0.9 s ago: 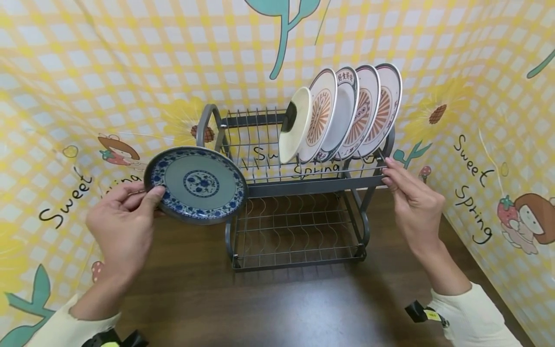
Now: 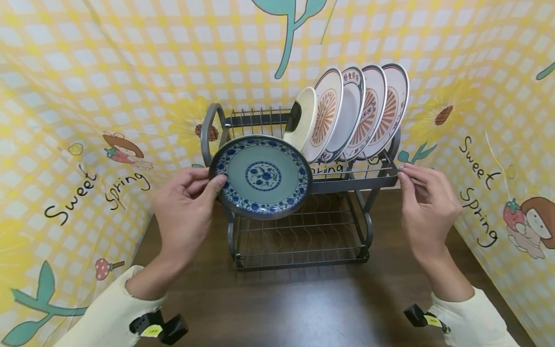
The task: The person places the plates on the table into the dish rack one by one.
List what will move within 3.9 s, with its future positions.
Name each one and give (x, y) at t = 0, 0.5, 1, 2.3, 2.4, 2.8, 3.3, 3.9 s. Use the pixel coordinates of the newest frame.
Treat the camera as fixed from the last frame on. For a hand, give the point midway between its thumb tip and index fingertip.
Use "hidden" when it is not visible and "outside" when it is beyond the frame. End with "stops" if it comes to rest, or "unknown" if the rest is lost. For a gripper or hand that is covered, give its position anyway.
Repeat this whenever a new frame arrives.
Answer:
blue floral patterned plate: (261, 176) (287, 178) (303, 186) (325, 87) (315, 87) (286, 88) (277, 99) (276, 132)
left hand: (214, 174) (239, 176) (255, 184) (237, 176) (237, 177) (239, 176) stops
right hand: (391, 170) (346, 183) (330, 191) (346, 138) (337, 129) (298, 110) (277, 93) (267, 103)

